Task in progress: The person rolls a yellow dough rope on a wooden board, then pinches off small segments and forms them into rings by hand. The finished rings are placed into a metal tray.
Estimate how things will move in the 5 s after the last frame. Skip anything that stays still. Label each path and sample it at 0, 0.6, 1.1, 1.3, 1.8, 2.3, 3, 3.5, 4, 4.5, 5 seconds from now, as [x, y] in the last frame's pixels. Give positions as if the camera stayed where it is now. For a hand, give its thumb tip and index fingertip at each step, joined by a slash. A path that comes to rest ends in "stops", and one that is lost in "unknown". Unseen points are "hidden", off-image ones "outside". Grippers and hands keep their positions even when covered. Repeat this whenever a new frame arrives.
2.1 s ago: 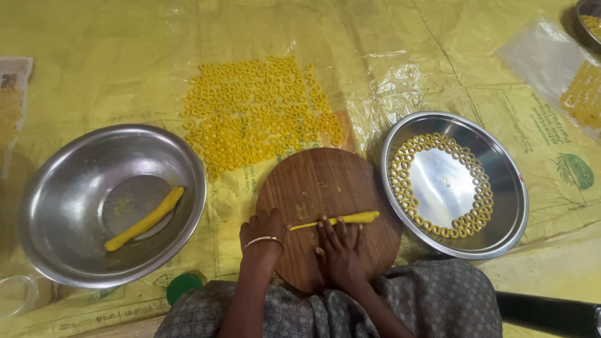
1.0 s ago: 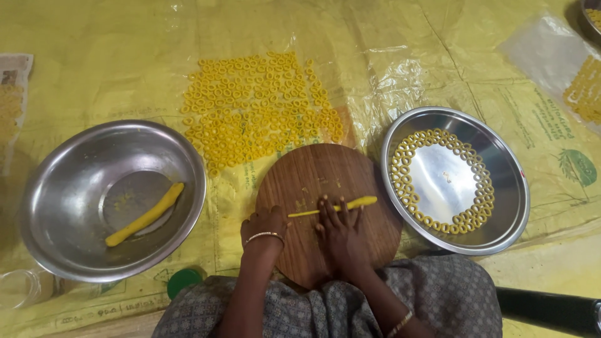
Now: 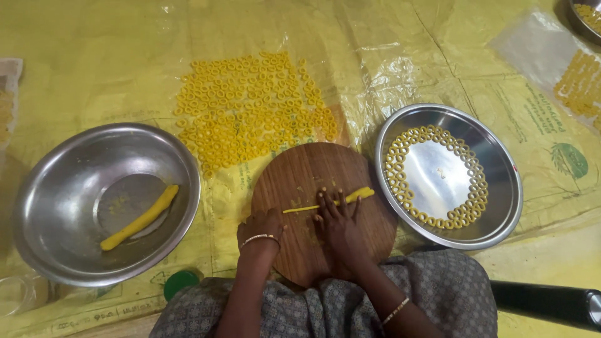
right hand: [316, 218]/[321, 192] [330, 236]/[324, 218] [326, 224]/[330, 198] [326, 235]/[329, 209] [329, 232]/[326, 213] [336, 237]/[330, 221] [333, 219]/[335, 194] [336, 221]/[338, 196] [338, 223]/[342, 198] [341, 228]/[345, 203] [341, 230]/[345, 204]

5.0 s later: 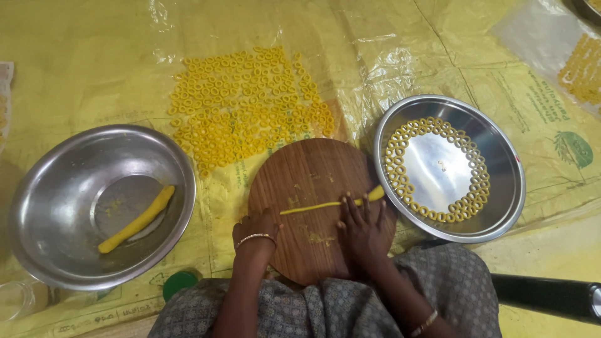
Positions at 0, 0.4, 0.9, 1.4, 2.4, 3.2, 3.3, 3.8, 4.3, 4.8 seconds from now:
tapered yellow dough rope: [335, 204] [332, 204] [338, 201] [339, 202] [345, 202] [349, 199] stops
small yellow dough ring: hidden hidden hidden hidden [309, 216] [308, 213] [308, 213] [302, 212] [294, 209] [301, 211]
left hand: [279, 225]/[267, 223] [284, 217]/[287, 202] [301, 208]/[298, 209] [301, 202]/[300, 211] [306, 208]/[305, 210] [307, 211]/[305, 209] [306, 210]/[304, 206] [301, 213]/[300, 211] [293, 203]/[293, 201] [299, 204]/[299, 204]
right hand: [340, 225]/[343, 198] [352, 207]/[351, 187] [305, 226]/[304, 219] [306, 226]/[304, 222] [320, 216]/[316, 211] [319, 215]/[312, 202] [318, 213]/[309, 200] [316, 219]/[308, 208] [308, 221]/[304, 215] [311, 210]/[309, 204]

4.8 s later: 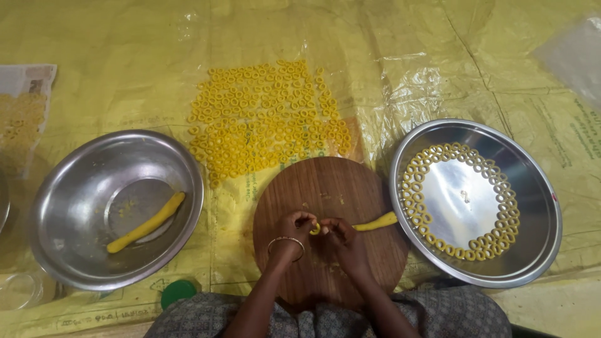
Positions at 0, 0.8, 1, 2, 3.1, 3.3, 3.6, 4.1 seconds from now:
small yellow dough ring: [315, 228] [323, 232] [324, 232] [324, 218] [327, 219] [314, 220] [290, 223] hidden
left hand: [314, 221]/[314, 221] [320, 226]/[320, 226] [321, 226]/[321, 223] [318, 213]/[318, 207] [322, 219]/[318, 208] [310, 216]/[308, 206] [287, 216]/[286, 215] [300, 216]/[299, 217]
right hand: [325, 229]/[324, 222] [328, 231]/[324, 227] [329, 231]/[325, 226] [334, 221]/[325, 222] [336, 221]/[330, 220] [355, 217]/[348, 212] [363, 221]/[359, 215] [324, 242]/[319, 227]

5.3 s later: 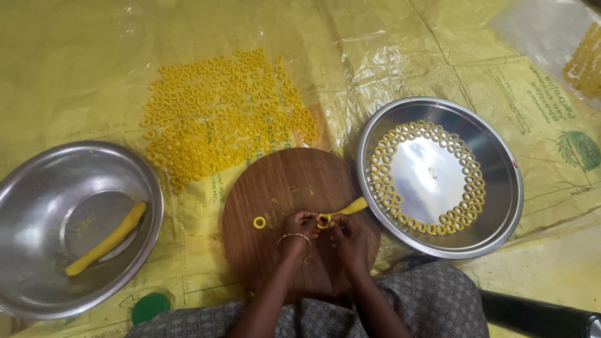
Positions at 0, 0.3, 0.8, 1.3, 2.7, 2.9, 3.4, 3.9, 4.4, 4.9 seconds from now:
small yellow dough ring: [323, 222] [322, 224] [322, 224] hidden [309, 222] [308, 223] [310, 225] [310, 228] [310, 228] [308, 219]
left hand: [319, 217]/[319, 217] [319, 217]/[319, 218] [321, 220]/[320, 220] [315, 221]/[312, 216] [302, 214]/[304, 213] [301, 216]/[302, 213] [306, 220]/[307, 217] [306, 220]/[304, 209] [304, 223]/[305, 212] [298, 214]/[299, 206]
right hand: [333, 226]/[331, 220] [332, 226]/[329, 220] [337, 228]/[333, 214] [321, 226]/[320, 218] [320, 220]/[316, 216] [318, 223]/[314, 217] [317, 222]/[313, 216] [317, 222]/[312, 217] [316, 222]/[307, 217] [318, 221]/[309, 222]

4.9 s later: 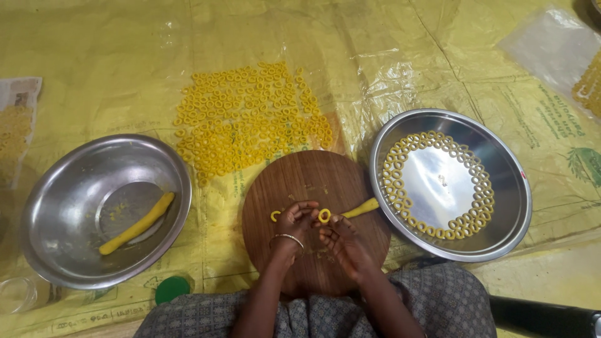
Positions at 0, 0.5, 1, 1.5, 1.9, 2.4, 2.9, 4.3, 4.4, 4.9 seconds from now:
small yellow dough ring: [325, 216] [331, 213] [341, 210] [335, 213] [331, 215] [336, 213] [332, 218] [333, 229] stops
left hand: [316, 211]/[316, 204] [326, 213]/[323, 203] [328, 215]/[327, 204] [331, 217]/[329, 207] [329, 215]/[327, 210] [331, 219]/[326, 206] [329, 220]/[323, 204] [331, 222]/[330, 209] stops
right hand: [334, 218]/[326, 219] [342, 215]/[336, 211] [350, 214]/[345, 211] [342, 218]/[337, 210] [342, 217]/[336, 212] [344, 214]/[339, 211] [343, 217]/[336, 214] stops

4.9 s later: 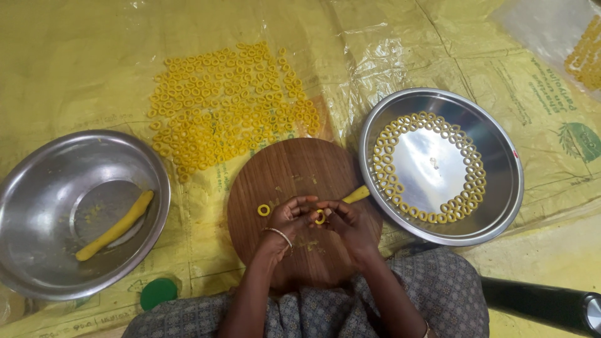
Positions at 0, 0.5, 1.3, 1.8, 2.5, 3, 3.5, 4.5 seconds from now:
small yellow dough ring: [319, 217] [307, 202] [320, 206] [322, 214] [321, 212] [370, 192] [408, 175] [401, 172]
left hand: [318, 214]/[315, 199] [304, 201]/[300, 191] [312, 202]/[315, 194] [319, 208]/[318, 196] [320, 209]/[318, 200] [323, 206]/[319, 194] [319, 207]/[316, 198] [319, 198]/[318, 194]
right hand: [326, 211]/[318, 206] [405, 220]/[417, 217] [336, 202]/[328, 196] [329, 210]/[323, 204] [330, 214]/[325, 202] [366, 186]/[364, 179] [413, 173]/[414, 171] [408, 168]/[405, 168]

